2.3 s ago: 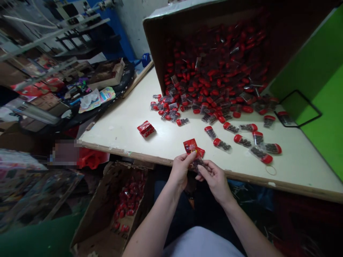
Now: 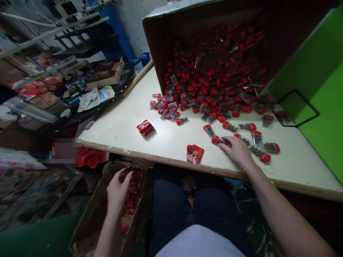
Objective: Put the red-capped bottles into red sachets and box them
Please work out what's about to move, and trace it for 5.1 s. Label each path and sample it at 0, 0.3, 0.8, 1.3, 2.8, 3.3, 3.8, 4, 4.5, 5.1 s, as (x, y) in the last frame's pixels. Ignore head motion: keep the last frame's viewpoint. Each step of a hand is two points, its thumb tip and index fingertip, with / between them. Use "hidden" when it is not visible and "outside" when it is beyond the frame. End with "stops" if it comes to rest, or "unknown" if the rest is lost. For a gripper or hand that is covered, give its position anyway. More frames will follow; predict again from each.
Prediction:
red-capped clear bottle: (220, 142) (221, 147) (205, 152) (209, 153) (204, 162) (204, 164) (204, 163) (202, 164) (198, 160) (199, 161)
red printed sachet: (194, 153) (194, 153) (190, 150) (185, 145) (190, 145) (189, 147) (190, 147) (190, 148) (189, 148) (193, 153)
left hand: (133, 173)/(129, 170) (194, 154)/(187, 154) (186, 150)/(186, 157) (185, 146)/(185, 153) (196, 150)/(199, 153) (197, 154)/(198, 154) (196, 155)/(199, 156) (198, 156)/(198, 156) (193, 153)/(198, 157) (200, 160)/(202, 164)
right hand: (220, 144)/(221, 138) (221, 149)/(222, 146) (203, 154)/(203, 153) (206, 156)/(208, 153) (199, 164)/(201, 159) (198, 164)/(200, 160) (197, 164)/(199, 160) (197, 165)/(199, 159) (197, 166)/(202, 155) (199, 170)/(201, 153)

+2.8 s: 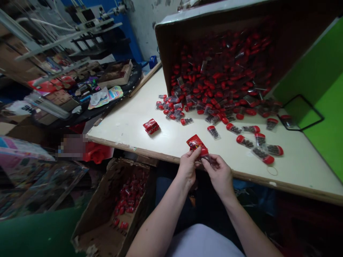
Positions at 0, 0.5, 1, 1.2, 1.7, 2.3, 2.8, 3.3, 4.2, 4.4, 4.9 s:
red-capped clear bottle: (209, 158) (209, 160) (208, 160) (207, 160) (202, 156) (203, 157) (202, 156) hidden hidden hidden hidden
red printed sachet: (195, 143) (194, 145) (195, 145) (194, 146) (194, 146) (198, 151) (198, 152) hidden hidden hidden hidden
red-capped clear bottle: (213, 132) (213, 132) (213, 132) (213, 132) (213, 132) (213, 132) (213, 132) (213, 131) (206, 151) (207, 151) (207, 157)
red printed sachet: hidden hidden hidden hidden hidden hidden hidden (197, 151) (190, 148) (184, 146) (188, 141)
left hand: (201, 147)/(203, 151) (202, 151)/(203, 151) (201, 152)/(204, 153) (203, 153)/(203, 153) (199, 149)/(203, 154) (205, 156)/(207, 161) (205, 157)/(207, 160) (134, 173)/(129, 172) (191, 147)/(189, 156) (185, 142)/(187, 148) (188, 139)/(188, 146)
right hand: (203, 160)/(205, 157) (203, 161)/(204, 157) (202, 161)/(203, 157) (201, 162)/(203, 156) (201, 162)/(206, 153) (204, 167)/(205, 150) (202, 165)/(204, 150) (215, 132)/(219, 128) (204, 154)/(207, 156) (204, 154)/(207, 154) (204, 162)/(207, 160)

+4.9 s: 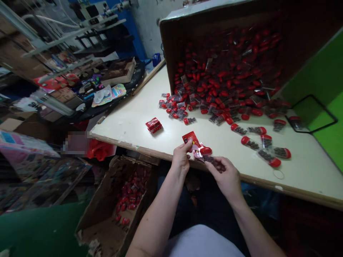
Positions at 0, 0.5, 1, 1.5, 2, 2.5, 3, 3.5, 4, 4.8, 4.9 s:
red printed sachet: (191, 141) (191, 143) (191, 144) (191, 145) (193, 145) (196, 144) (195, 144) (195, 145) (196, 147) (199, 151) (199, 151)
left hand: (192, 139)/(191, 146) (194, 139)/(193, 145) (192, 139)/(193, 146) (193, 140)/(194, 146) (197, 143)/(200, 148) (204, 149)/(207, 152) (204, 151)/(208, 154) (205, 153)/(205, 153) (204, 154)/(206, 157) (206, 158)/(209, 160) (206, 158)/(209, 160)
right hand: (207, 163)/(210, 161) (203, 165)/(207, 163) (204, 166)/(208, 164) (206, 166)/(209, 164) (205, 165)/(206, 164) (205, 165)/(206, 165) (206, 165)/(206, 166) (202, 165)/(203, 165) (203, 164)/(205, 163) (204, 165)/(208, 150) (204, 165)/(208, 150)

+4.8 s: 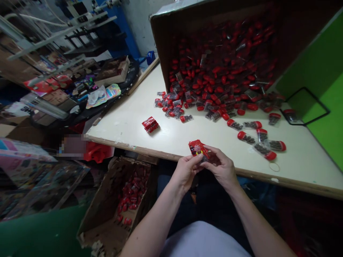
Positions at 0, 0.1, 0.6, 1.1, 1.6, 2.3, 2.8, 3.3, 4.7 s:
red-capped clear bottle: (202, 154) (202, 154) (147, 158) hidden hidden hidden hidden hidden hidden
red printed sachet: (196, 148) (196, 149) (144, 155) hidden hidden hidden hidden hidden hidden
red-capped clear bottle: (265, 152) (265, 152) (265, 152) (242, 152) (230, 153) (219, 148) (208, 151) (205, 153) (203, 154)
red printed sachet: hidden hidden (197, 147) (197, 147) (195, 146) (192, 144) (194, 145) (191, 141) (193, 141)
left hand: (202, 155)/(205, 157) (203, 155)/(205, 157) (162, 160)/(162, 159) (174, 152)/(173, 153) (196, 147)/(189, 148) (193, 144)/(193, 150) (198, 142)/(191, 149) (196, 139)/(192, 146) (201, 147)/(203, 148)
right hand: (201, 162)/(205, 147) (201, 162)/(205, 147) (243, 153)/(244, 147) (245, 154)/(240, 148) (226, 153)/(240, 147) (218, 151)/(220, 146) (207, 154)/(209, 150) (205, 158)/(207, 154) (202, 157)/(201, 153)

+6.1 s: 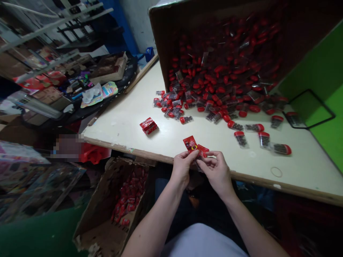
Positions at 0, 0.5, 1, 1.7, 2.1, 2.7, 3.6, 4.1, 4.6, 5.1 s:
red-capped clear bottle: (200, 158) (185, 169) (184, 189) (194, 183) (198, 166) (196, 151) (191, 153) (193, 154) stops
red printed sachet: (190, 144) (175, 152) (174, 169) (187, 164) (193, 148) (190, 139) (185, 141) stops
left hand: (198, 150)/(199, 152) (180, 160)/(185, 160) (181, 183)/(182, 180) (192, 179)/(195, 178) (187, 153)/(198, 157) (191, 145)/(192, 149) (188, 146)/(189, 150) (181, 142)/(191, 148) (185, 143)/(189, 150) (188, 149)/(190, 153)
right hand: (198, 161)/(206, 155) (185, 178)/(188, 170) (185, 202)/(186, 194) (196, 194)/(198, 186) (202, 170)/(201, 170) (196, 159)/(198, 156) (192, 160)/(194, 158) (196, 157)/(195, 160) (194, 161)/(195, 161) (194, 162)/(196, 160)

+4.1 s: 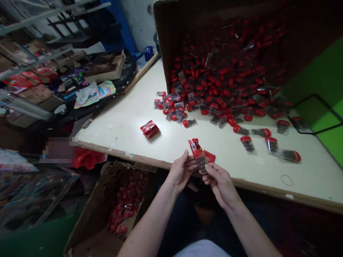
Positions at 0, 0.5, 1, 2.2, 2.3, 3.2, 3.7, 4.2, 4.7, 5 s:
red-capped clear bottle: (202, 163) (200, 165) (201, 164) (200, 164) (199, 164) (198, 167) (201, 167) (199, 167) (197, 175) (200, 175)
red printed sachet: (195, 148) (195, 148) (194, 150) (193, 149) (193, 149) (191, 152) (191, 154) (189, 154) (187, 157) (191, 160)
left hand: (188, 150)/(199, 156) (193, 151)/(197, 158) (197, 157)/(198, 162) (195, 157)/(201, 161) (197, 158)/(200, 161) (198, 159)/(203, 162) (200, 159)/(202, 160) (196, 161)/(203, 159) (188, 166)/(202, 162) (195, 171)/(208, 169)
right hand: (206, 166)/(204, 169) (203, 171)/(203, 169) (203, 172)/(204, 168) (202, 170)/(202, 168) (201, 170)/(202, 168) (200, 174)/(199, 172) (204, 173)/(201, 166) (206, 175)/(203, 166) (204, 182)/(199, 179) (201, 182)/(200, 178)

